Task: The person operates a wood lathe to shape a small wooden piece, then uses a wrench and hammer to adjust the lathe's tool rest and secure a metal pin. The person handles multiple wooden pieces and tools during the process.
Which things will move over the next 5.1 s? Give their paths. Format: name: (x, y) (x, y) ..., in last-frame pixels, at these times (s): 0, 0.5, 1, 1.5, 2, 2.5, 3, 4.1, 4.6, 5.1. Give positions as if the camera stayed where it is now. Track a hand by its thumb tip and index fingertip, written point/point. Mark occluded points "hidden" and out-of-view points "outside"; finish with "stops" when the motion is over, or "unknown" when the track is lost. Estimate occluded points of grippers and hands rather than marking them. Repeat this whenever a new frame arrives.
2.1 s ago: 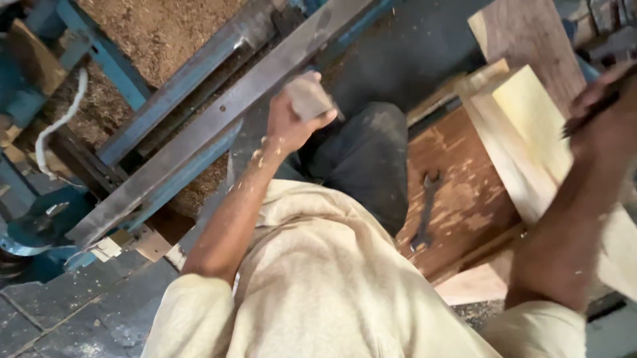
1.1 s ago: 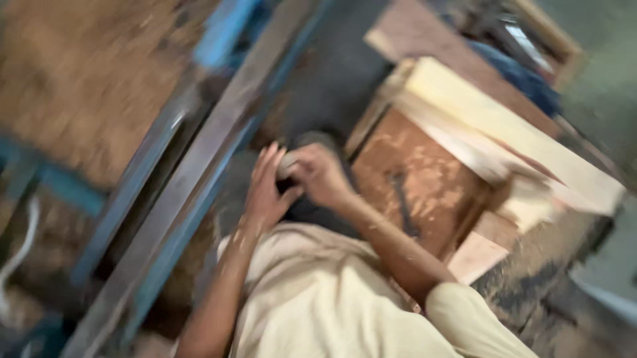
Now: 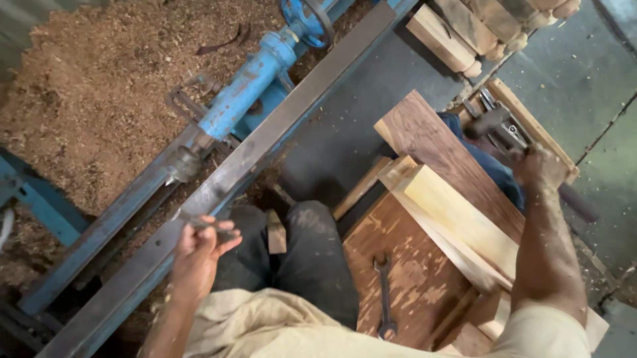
round-headed steel punch: (207, 227) (253, 217) (276, 221) (282, 226) (285, 229) (285, 235) stops
dark steel hammer: (520, 149) (525, 290) (394, 347) (383, 356) (380, 356) (380, 357) (381, 357) (386, 349) (383, 351) outside
left hand: (212, 230)/(215, 221) (260, 228)/(262, 213) (279, 235)/(281, 221) (282, 238)/(287, 227) (280, 237)/(290, 228) (287, 246)/(291, 234) (288, 248)/(293, 236) (288, 251)/(292, 238) (288, 247)/(293, 237) (285, 242)/(289, 232)
right hand: (510, 149)/(527, 152) (527, 294)/(518, 299) outside outside outside outside outside outside outside/(373, 355) outside

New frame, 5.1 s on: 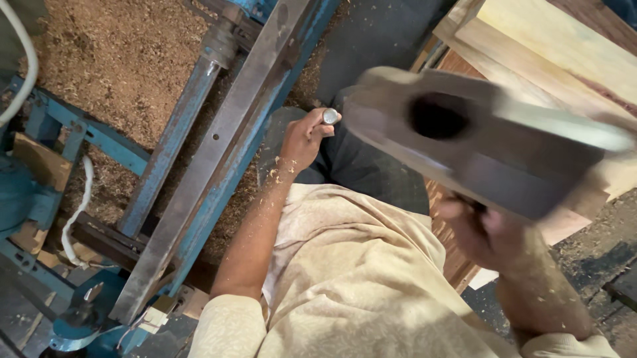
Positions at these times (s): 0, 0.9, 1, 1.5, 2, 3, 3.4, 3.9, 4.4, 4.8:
round-headed steel punch: (327, 119) (324, 117) (328, 121) (311, 113) (323, 109) (328, 116) stops
dark steel hammer: (476, 179) (388, 143) (412, 162) (421, 198) (420, 198) (420, 197) (419, 197) (418, 196) (416, 193) (416, 189)
left hand: (327, 124)/(330, 115) (328, 128)/(328, 112) (331, 129)/(330, 115) (316, 113)/(321, 107) (328, 116)/(332, 107) (338, 122)/(341, 118) stops
right hand: (438, 199)/(443, 174) (389, 177)/(400, 141) (405, 186)/(414, 161) (409, 215)/(420, 201) (409, 216)/(420, 201) (405, 214)/(416, 196) (404, 213)/(416, 192) stops

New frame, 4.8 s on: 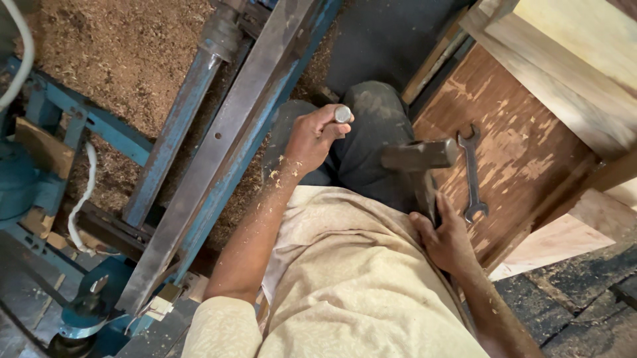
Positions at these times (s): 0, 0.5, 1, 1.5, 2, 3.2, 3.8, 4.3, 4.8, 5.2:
round-headed steel punch: (339, 117) (338, 123) (331, 120) (336, 123) (338, 124) (363, 103) (308, 116) (312, 119) (307, 124) (311, 120)
dark steel hammer: (426, 194) (562, 203) (396, 145) (615, 210) outside (627, 240) (615, 233) (611, 238) (608, 238) (605, 240)
left hand: (347, 125)/(349, 115) (343, 130)/(343, 115) (337, 129)/(339, 114) (342, 133)/(340, 115) (344, 132)/(341, 119) (383, 109)/(362, 118) (336, 101)/(314, 129) (339, 107)/(315, 131) (333, 110)/(320, 133) (338, 107)/(317, 131)
right hand: (415, 214)/(422, 196) (495, 223)/(507, 200) (394, 170)/(406, 125) (417, 191)/(429, 154) (563, 188)/(553, 191) outside outside outside outside outside

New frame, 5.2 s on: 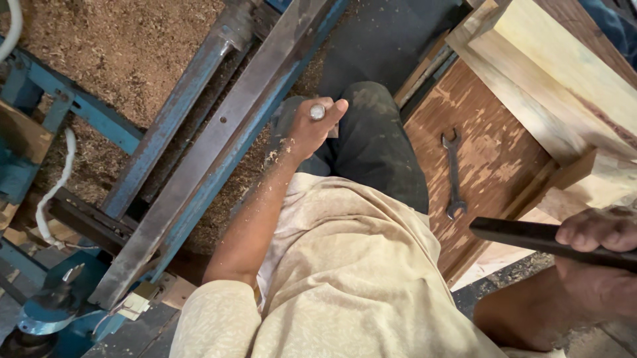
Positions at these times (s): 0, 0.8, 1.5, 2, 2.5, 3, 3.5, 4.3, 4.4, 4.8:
round-headed steel punch: (317, 113) (325, 113) (334, 116) (329, 119) (325, 116) (339, 119) (355, 121) (351, 118) (351, 118) (318, 98)
dark steel hammer: (575, 243) (508, 149) (524, 186) (475, 134) (424, 150) (351, 162) (479, 184) (459, 66) (444, 82) (489, 173)
left hand: (344, 104)/(321, 125) (351, 109)/(331, 126) (360, 116)/(345, 122) (354, 118)/(329, 128) (342, 129)/(330, 117) (334, 139)/(316, 89) (378, 115)/(375, 114) (353, 120)/(353, 98) (347, 119)/(352, 104) (323, 105)/(323, 88)
right hand: outside/(608, 252) (466, 179)/(487, 145) (415, 189)/(425, 180) (412, 162)/(438, 127) (416, 164)/(419, 141) (358, 179)/(357, 154) (467, 192)/(467, 186) (400, 95)/(403, 91) (421, 96)/(421, 73) (468, 167)/(473, 167)

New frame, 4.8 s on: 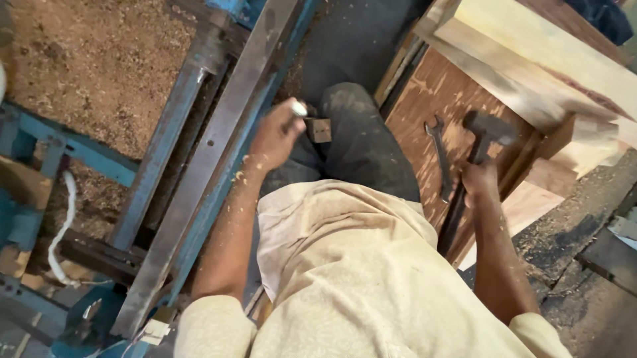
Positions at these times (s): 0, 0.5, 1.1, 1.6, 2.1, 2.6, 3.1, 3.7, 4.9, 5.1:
long square wooden blank: (320, 130) (311, 134) (267, 182) (316, 51) (257, 138) (281, 142) (291, 143) (294, 127) stops
round-headed steel punch: (297, 113) (312, 129) (206, 320) (205, 248) (204, 213) (251, 133) (280, 120) (293, 130) (290, 110) (292, 110)
dark steel hammer: (475, 162) (455, 177) (454, 184) stops
left hand: (302, 120)/(300, 103) (313, 151)/(306, 118) (214, 325)/(185, 269) (209, 262)/(197, 254) (187, 211)/(203, 193) (261, 139)/(263, 129) (292, 127)/(290, 120) (305, 136)/(303, 126) (302, 117)/(300, 107) (304, 117)/(302, 107)
right hand: (454, 159)/(460, 158) (445, 173)/(460, 172) (344, 100)/(298, 114) outside (262, 133)/(256, 100) (294, 154)/(287, 131) (317, 154)/(311, 119) (392, 151)/(400, 133) (441, 199)/(462, 187) (441, 199)/(461, 195)

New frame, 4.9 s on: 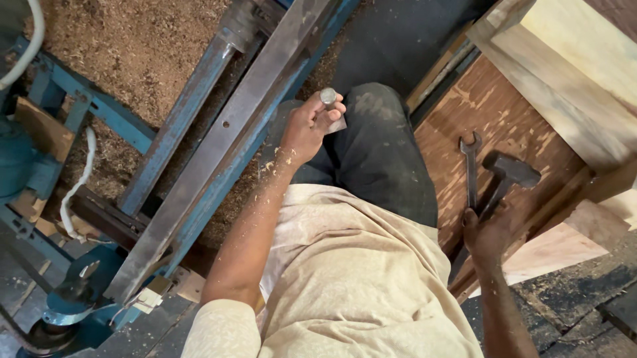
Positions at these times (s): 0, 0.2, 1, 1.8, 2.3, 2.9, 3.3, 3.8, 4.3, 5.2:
long square wooden blank: (336, 124) (336, 124) (336, 124) (336, 124) (326, 128) (315, 127) (316, 131) (322, 133) stops
round-headed steel punch: (327, 101) (329, 102) (325, 103) (324, 112) (277, 97) (298, 108) (299, 105) (308, 107) (309, 107) (316, 108)
left hand: (340, 111)/(338, 99) (342, 112)/(339, 100) (336, 113)/(334, 102) (339, 121)/(337, 105) (295, 102)/(292, 92) (311, 112)/(309, 101) (312, 114)/(312, 104) (322, 116)/(322, 108) (323, 117)/(323, 110) (328, 119)/(327, 108)
right hand: (468, 211)/(494, 203) (468, 212)/(491, 211) (462, 214)/(486, 218) (461, 213)/(486, 211) (334, 129)/(326, 106) (309, 137)/(325, 111) (320, 145)/(315, 109) (411, 146)/(427, 122) (460, 212)/(486, 203) (460, 218)/(475, 217)

